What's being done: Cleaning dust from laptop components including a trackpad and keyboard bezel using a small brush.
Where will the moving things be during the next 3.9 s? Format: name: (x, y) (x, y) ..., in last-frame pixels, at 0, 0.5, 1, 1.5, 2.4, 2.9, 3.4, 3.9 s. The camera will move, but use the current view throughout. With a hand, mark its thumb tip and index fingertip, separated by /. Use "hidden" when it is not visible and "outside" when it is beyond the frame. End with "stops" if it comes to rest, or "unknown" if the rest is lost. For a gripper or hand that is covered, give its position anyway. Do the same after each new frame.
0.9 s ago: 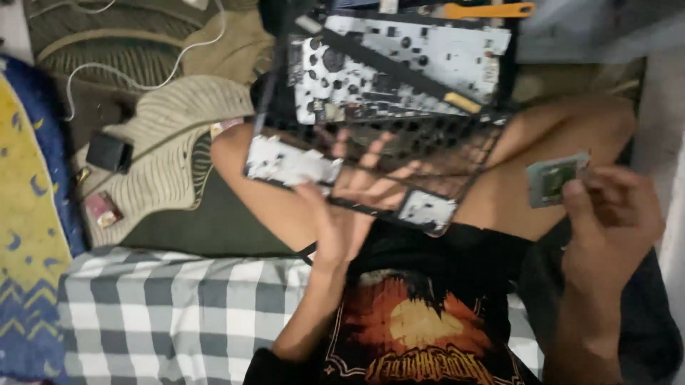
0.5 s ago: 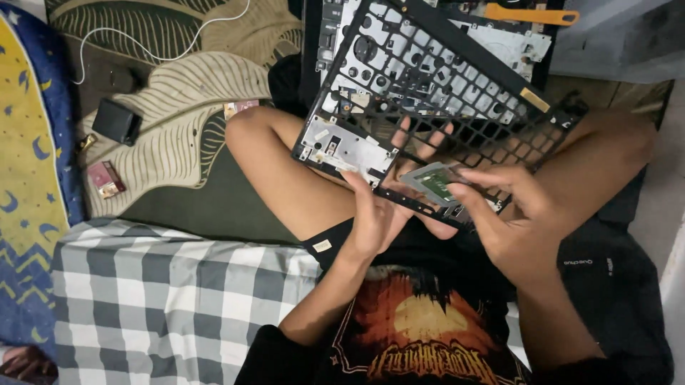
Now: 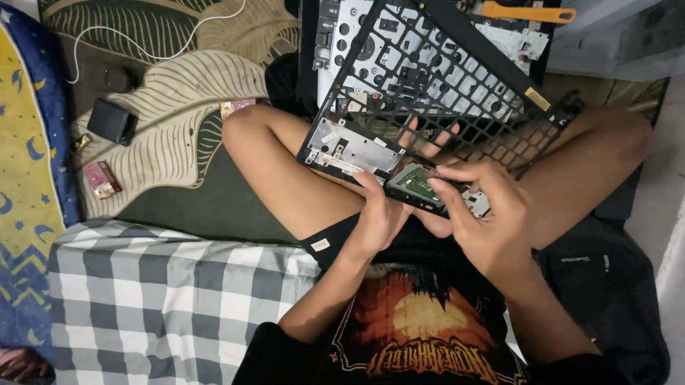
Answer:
black keyboard bezel frame: (433, 112) (433, 105) (417, 108) (419, 139) (400, 143) (313, 143) (295, 150) (293, 148)
trackpad with green circuit board: (421, 185) (411, 186) (402, 178) (407, 193) (402, 192) (334, 190) (316, 196) (318, 193)
small orange brush: (523, 13) (523, 13) (523, 13) (523, 13) (523, 13) (523, 13) (523, 15) (509, 17)
left hand: (362, 168)/(433, 137) (413, 174)/(419, 137) (394, 159)/(394, 125) (390, 179)/(374, 155) (316, 173)/(291, 135) (256, 183)/(226, 155) (241, 195)/(213, 170) (240, 197)/(213, 172)
right hand: (434, 182)/(439, 175) (423, 170)/(430, 157) (491, 177)/(523, 151) (484, 186)/(495, 171) (494, 153)/(489, 135) (555, 53)/(552, 47) (534, 34)/(537, 40) (525, 27)/(527, 24)

